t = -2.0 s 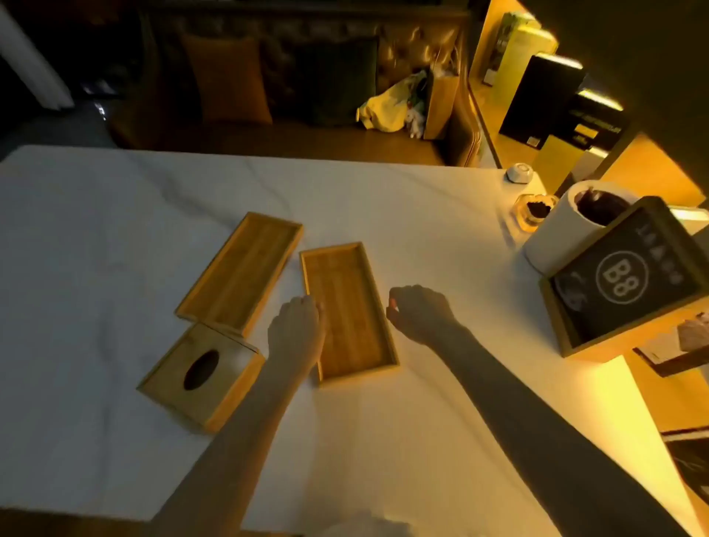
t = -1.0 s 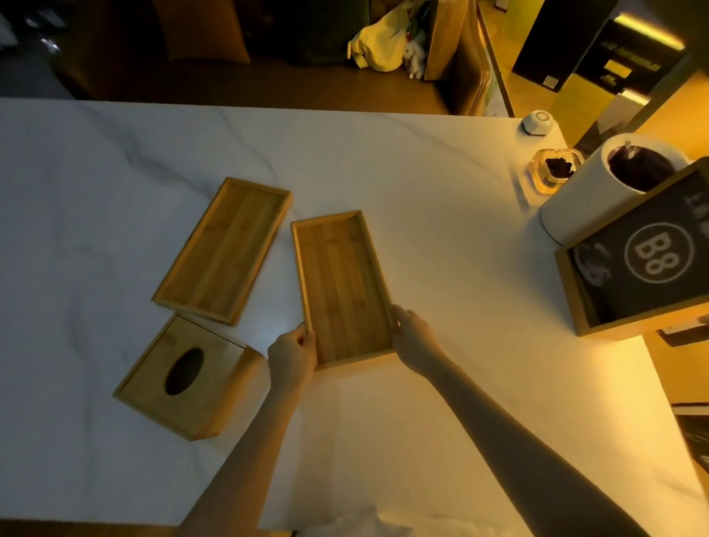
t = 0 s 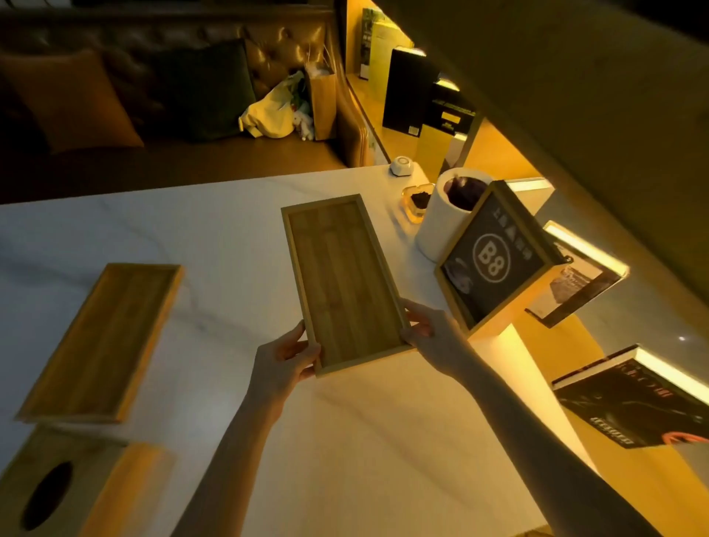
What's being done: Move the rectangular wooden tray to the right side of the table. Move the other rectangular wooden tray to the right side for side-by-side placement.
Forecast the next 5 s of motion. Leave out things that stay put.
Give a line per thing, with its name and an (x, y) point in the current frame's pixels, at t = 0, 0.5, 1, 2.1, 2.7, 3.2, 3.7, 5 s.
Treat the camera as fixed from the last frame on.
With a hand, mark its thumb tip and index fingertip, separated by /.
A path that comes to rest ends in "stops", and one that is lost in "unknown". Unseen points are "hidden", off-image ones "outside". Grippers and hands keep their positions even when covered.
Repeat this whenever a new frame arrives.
rectangular wooden tray: (345, 282) (398, 280) stops
rectangular wooden tray: (107, 339) (107, 339) (107, 339) (107, 339) (107, 339) (107, 339) (107, 339) (136, 325)
left hand: (320, 345)/(315, 321) (377, 325)/(366, 308) (380, 321)/(371, 308) (387, 322)/(380, 330) (389, 324)/(380, 327) (317, 294)/(315, 311) (106, 339)/(100, 316) (43, 344)/(53, 341)
right hand: (403, 325)/(388, 296) (446, 315)/(439, 300) (448, 319)/(437, 305) (440, 354)/(441, 343) (444, 321)/(443, 310) (388, 279)/(390, 283) (198, 313)/(209, 284) (146, 356)/(147, 347)

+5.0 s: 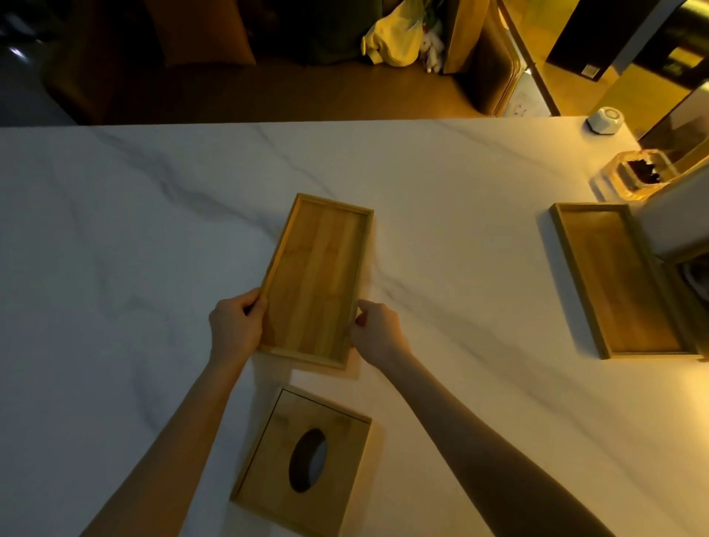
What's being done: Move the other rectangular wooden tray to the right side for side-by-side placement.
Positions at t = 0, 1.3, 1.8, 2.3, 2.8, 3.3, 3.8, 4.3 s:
rectangular wooden tray: (316, 279) (526, 261) (512, 273) (512, 277) (516, 276) (520, 275) (528, 278) (532, 279)
left hand: (262, 295)/(264, 290) (512, 279)/(505, 293) (499, 292)/(486, 286) (497, 299)/(483, 295) (503, 305)/(482, 295) (506, 339)/(488, 309) (515, 346)/(494, 315) (525, 347)/(501, 316)
right hand: (354, 322)/(347, 310) (603, 299)/(590, 282) (575, 306)/(563, 298) (573, 320)/(571, 289) (577, 329)/(575, 295) (588, 373)/(572, 354) (600, 376)/(584, 352) (592, 388)/(594, 345)

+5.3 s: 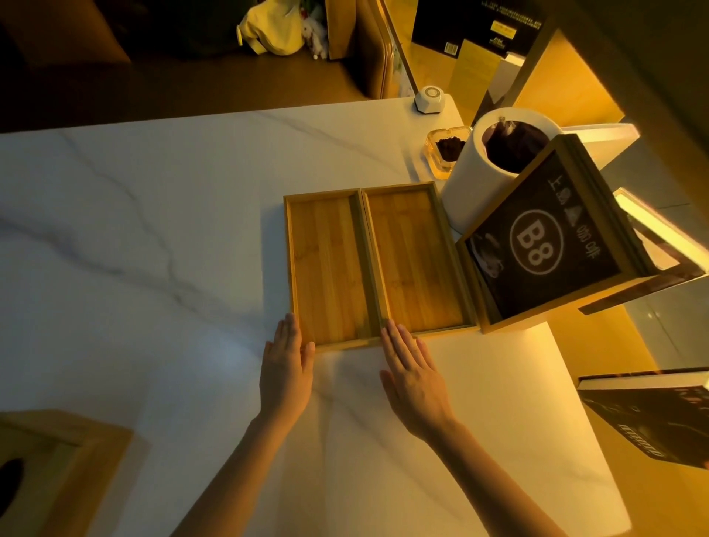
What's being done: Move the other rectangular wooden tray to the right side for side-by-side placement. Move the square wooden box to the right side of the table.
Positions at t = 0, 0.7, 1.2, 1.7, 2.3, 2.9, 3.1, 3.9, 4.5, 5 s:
square wooden tissue box with oval hole: (44, 474) (44, 474) (44, 474) (44, 474) (56, 466) (165, 390) (284, 375) (487, 408) (490, 409) (483, 408)
left hand: (311, 343)/(291, 314) (315, 343)/(293, 314) (224, 334)/(204, 375) outside outside (39, 430)/(66, 405) (189, 387)/(196, 392) (446, 393)/(441, 398) (446, 400)/(444, 406) (449, 396)/(449, 433)
right hand: (381, 375)/(383, 336) (378, 362)/(381, 324) (314, 321)/(327, 318) (45, 450)/(73, 400) (54, 471)/(103, 437) (160, 437)/(212, 391) (315, 418)/(341, 380) (545, 441)/(543, 411) (564, 470)/(549, 413) (528, 451)/(542, 423)

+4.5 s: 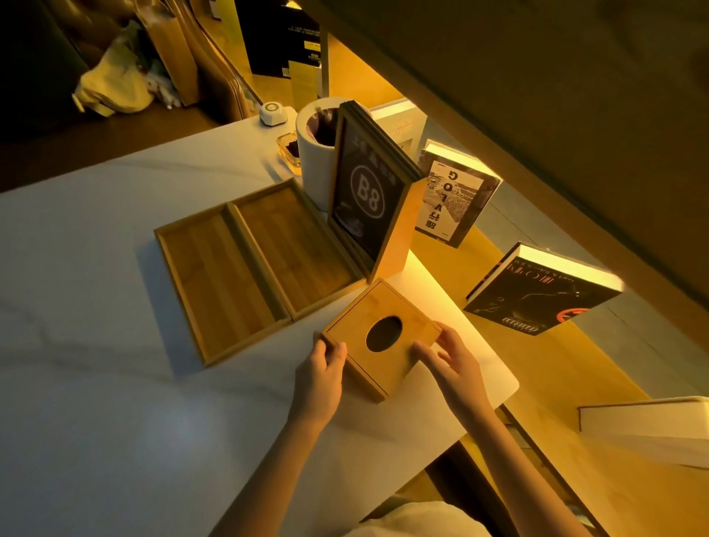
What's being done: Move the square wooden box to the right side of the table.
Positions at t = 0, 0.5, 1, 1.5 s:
square wooden tissue box with oval hole: (382, 337) (378, 340) (396, 314) (415, 291)
left hand: (338, 340)/(342, 348) (339, 336)/(343, 362) (362, 309)/(364, 334) (384, 286)/(385, 310)
right hand: (417, 341)/(420, 317) (407, 350)/(420, 328) (425, 325)/(437, 309) (443, 300)/(454, 288)

